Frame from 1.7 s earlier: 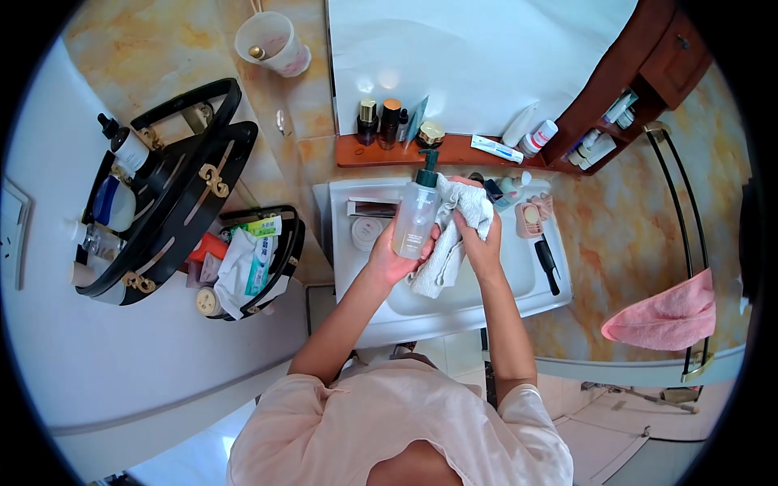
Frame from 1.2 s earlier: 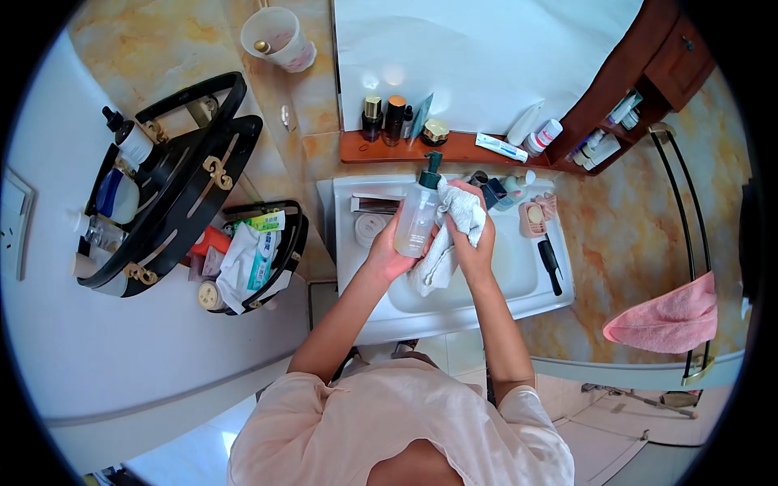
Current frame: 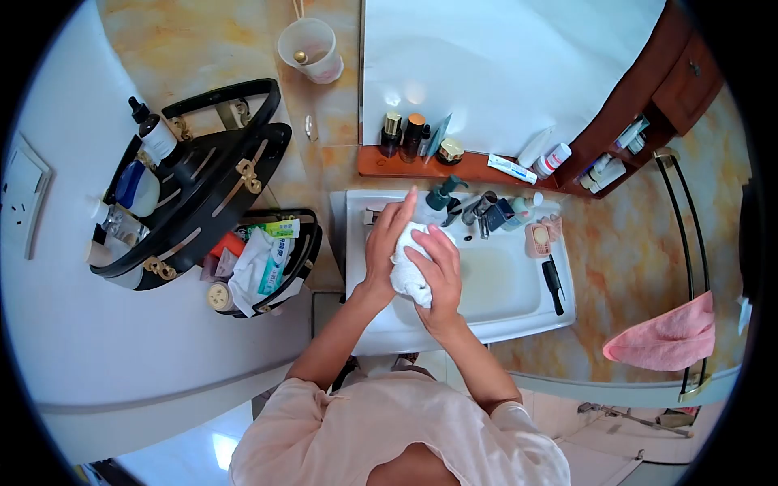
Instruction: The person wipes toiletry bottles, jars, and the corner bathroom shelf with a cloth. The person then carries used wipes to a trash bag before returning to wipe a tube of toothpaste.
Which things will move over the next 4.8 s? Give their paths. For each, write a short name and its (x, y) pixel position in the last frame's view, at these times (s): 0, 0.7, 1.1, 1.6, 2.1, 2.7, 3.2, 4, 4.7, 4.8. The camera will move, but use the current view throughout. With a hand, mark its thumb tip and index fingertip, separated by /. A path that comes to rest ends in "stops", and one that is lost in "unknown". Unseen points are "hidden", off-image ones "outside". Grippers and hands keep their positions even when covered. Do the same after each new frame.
clear pump bottle with dark green pump: (430, 210) (420, 241) (398, 249) (341, 298) (132, 123) (168, 131) stops
white cloth: (411, 261) (446, 263) (404, 302) (393, 303) (411, 289) (421, 298) (411, 306) (431, 261) (445, 254) (461, 245)
small jar with blue lid: (136, 188) (136, 188) (136, 188) (136, 188) (136, 188) (136, 188) (148, 198) (285, 250) (418, 268) (416, 256)
left hand: (422, 241)/(411, 190) (413, 269)/(396, 225) (396, 281)/(388, 245) (355, 335)/(320, 268) (139, 111)/(102, 89) (141, 164)/(122, 144) (135, 190)/(132, 158) (296, 272)/(267, 222) (416, 280)/(415, 240) (417, 273)/(416, 232)
right hand: (415, 270)/(417, 245) (425, 260)/(445, 221) (401, 268)/(413, 223) (379, 291)/(382, 254) (410, 279)/(411, 261) (430, 277)/(422, 275) (414, 289)/(408, 278) (458, 254)/(431, 190) (451, 196)/(443, 179) (469, 208)/(464, 178)

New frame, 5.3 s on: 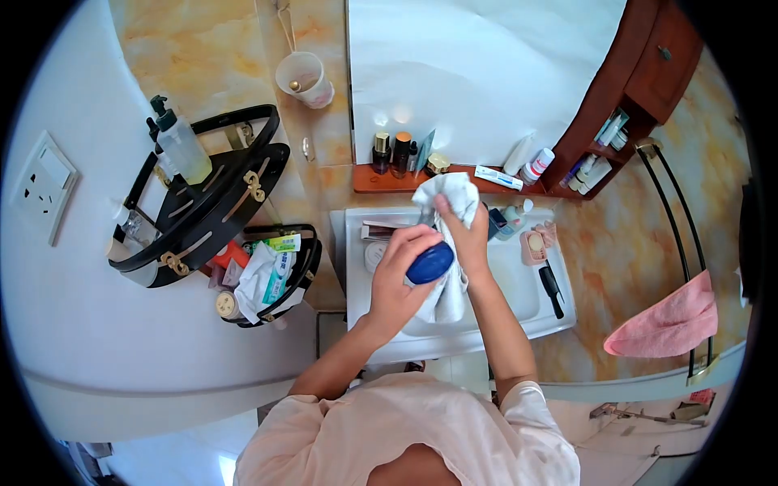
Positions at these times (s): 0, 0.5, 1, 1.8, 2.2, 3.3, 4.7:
white cloth: (447, 231) (434, 230) (416, 220) (420, 211) (392, 229) (289, 181) (301, 196)
small jar with blue lid: (429, 264) (421, 248) (414, 239) (402, 224) (376, 252) (239, 284) (165, 180)
left hand: (431, 268)/(433, 234) (422, 252)/(424, 223) (427, 252)/(424, 221) (389, 216)/(399, 210) (344, 220)/(357, 208) (246, 309)/(221, 262) (155, 179)/(152, 159)
right hand: (443, 200)/(445, 188) (420, 204)/(423, 190) (413, 217)/(412, 187) (409, 197)/(409, 185) (384, 235)/(378, 200) (304, 190)/(281, 170) (307, 189)/(294, 168)

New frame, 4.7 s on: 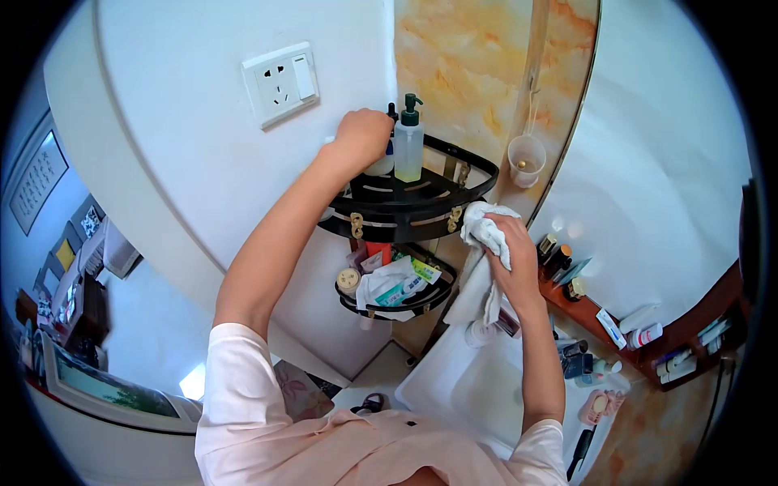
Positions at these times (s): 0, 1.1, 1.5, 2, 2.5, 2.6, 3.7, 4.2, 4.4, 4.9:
white cloth: (481, 249) (476, 314) (492, 253) (461, 232) (442, 214) (447, 215) (341, 245) (408, 221) (410, 194) (425, 191)
left hand: (374, 152)/(380, 136) (460, 338)/(466, 303) (470, 331)/(475, 297) (474, 316)/(475, 298) (473, 289)/(469, 274) (475, 290)/(471, 275) (382, 281)/(364, 266) (437, 271)/(436, 224) (433, 241)/(434, 181) (421, 236)/(430, 195)
right hand: (489, 247)/(490, 226) (498, 318)/(490, 307) (500, 240)/(505, 220) (471, 217)/(464, 207) (431, 198)/(423, 178) (441, 202)/(431, 184) (345, 214)/(354, 200) (457, 198)/(452, 174) (459, 163)/(454, 144) (466, 162)/(465, 162)

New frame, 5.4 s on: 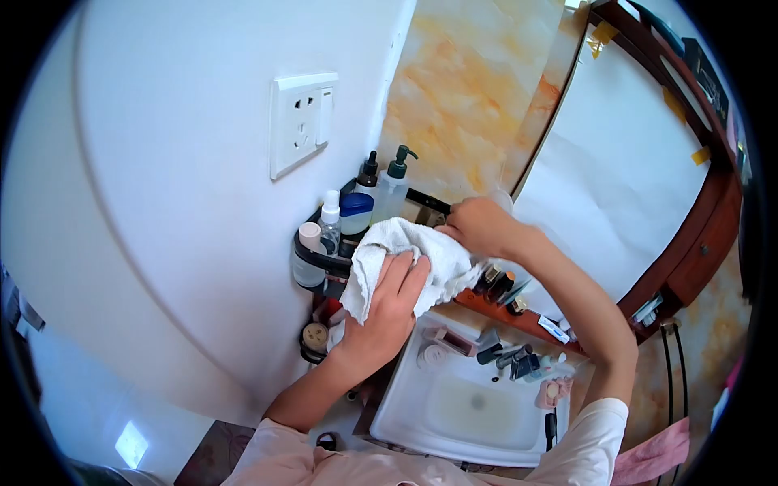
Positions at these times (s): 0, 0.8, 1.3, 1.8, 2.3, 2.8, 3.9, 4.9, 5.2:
white cloth: (407, 253) (395, 313) (392, 304) (375, 275) (373, 274) (388, 294) (416, 285) (420, 283) (425, 281)
small jar with blue lid: (355, 213) (355, 213) (355, 213) (355, 213) (355, 213) (355, 213) (355, 213) (363, 237) (360, 226)
left hand: (409, 295)/(424, 263) (411, 353)/(400, 333) (394, 335)/(383, 323) (402, 348)/(388, 329) (393, 354)/(386, 337) (401, 355)/(404, 333) (415, 344)/(433, 300) (358, 243)/(370, 220) (357, 240)/(365, 212)
right hand: (448, 233)/(459, 234) (419, 315)/(422, 291) (420, 341)/(425, 302) (391, 285)/(387, 247) (394, 286)/(380, 249) (413, 309)/(408, 278) (463, 271)/(459, 256) (437, 325)/(442, 299) (440, 322)/(445, 298)

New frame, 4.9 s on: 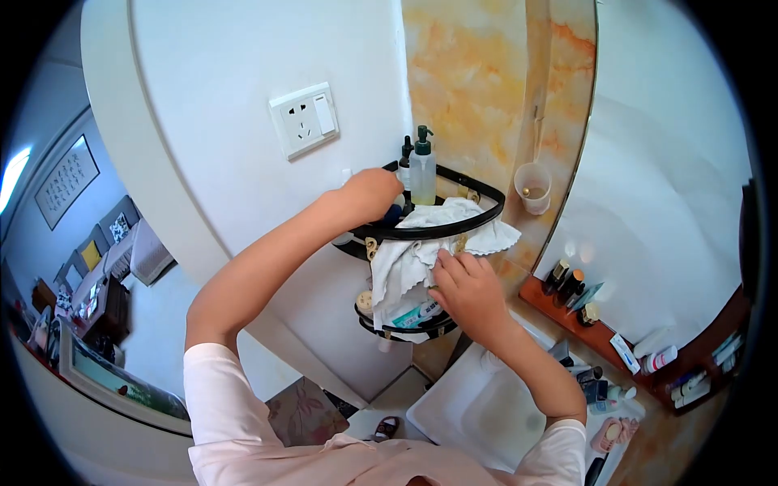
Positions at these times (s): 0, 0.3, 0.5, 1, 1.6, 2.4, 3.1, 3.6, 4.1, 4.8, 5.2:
white cloth: (419, 249) (424, 248) (427, 244) (427, 242) (432, 229) (426, 256) (379, 355) (367, 328) (319, 264) (336, 254) (346, 257)
small jar with blue lid: (394, 210) (402, 203) (404, 190) (397, 187) (389, 189) stops
small clear bottle with pale pink cap: (342, 237) (342, 237) (342, 237) (342, 237) (342, 237) (342, 237) (342, 237) (342, 237) (342, 237) (372, 211) (385, 211)
left hand: (379, 212)/(392, 194) (390, 213)/(399, 188) (397, 203)/(400, 181) (392, 184)/(399, 167) (427, 285)/(436, 243) (398, 312)/(417, 288) (340, 343)/(340, 338) (372, 351)/(360, 311) (331, 276)/(298, 255) (339, 272)/(324, 251) (347, 274)/(341, 247)
right hand: (437, 297)/(437, 269) (439, 294)/(441, 268) (441, 291)/(442, 266) (444, 286)/(443, 264) (470, 238)/(463, 210) (483, 277)/(486, 247) (422, 356)/(430, 340) (364, 343)/(372, 321) (330, 211)/(340, 193) (356, 203)/(368, 190) (371, 204)/(382, 193)

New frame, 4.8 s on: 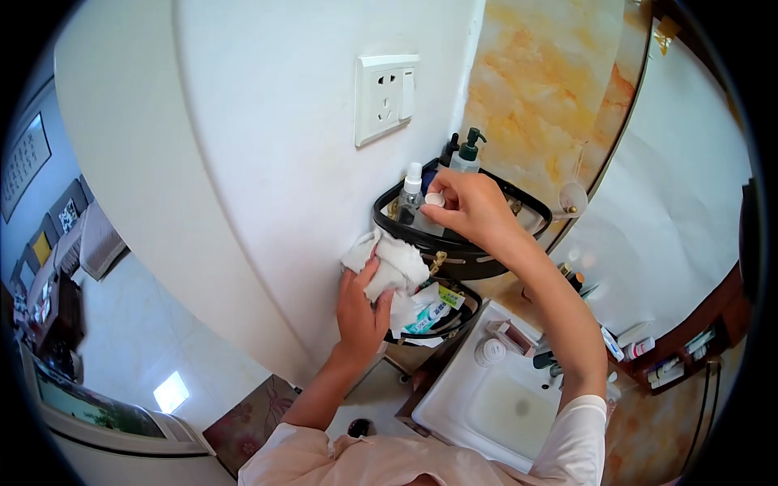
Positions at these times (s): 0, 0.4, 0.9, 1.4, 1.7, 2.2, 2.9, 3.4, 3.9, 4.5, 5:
white cloth: (391, 267) (412, 274) (417, 283) (398, 288) (398, 327) (456, 344) (541, 246) (526, 228) (522, 235) (529, 242) (472, 262)
small clear bottle with pale pink cap: (429, 216) (441, 217) (442, 218) (413, 217) (388, 222) stops
left hand: (393, 288)/(377, 264) (413, 292)/(406, 262) (415, 278)/(395, 239) (404, 314)/(392, 290) (393, 337)/(377, 305) (437, 361)/(445, 320) (478, 254)/(481, 234) (479, 251)/(480, 234) (474, 256)/(477, 236) (471, 257)/(475, 235) (445, 302)/(440, 270)
right hand: (428, 209)/(442, 195) (443, 211)/(454, 200) (445, 213)/(457, 203) (419, 206)/(429, 199) (401, 218)/(406, 192) (463, 357)/(454, 349) (551, 254)/(553, 224) (505, 199)/(501, 192) (520, 201)/(518, 198) (546, 209)/(549, 200) (486, 285)/(491, 250)

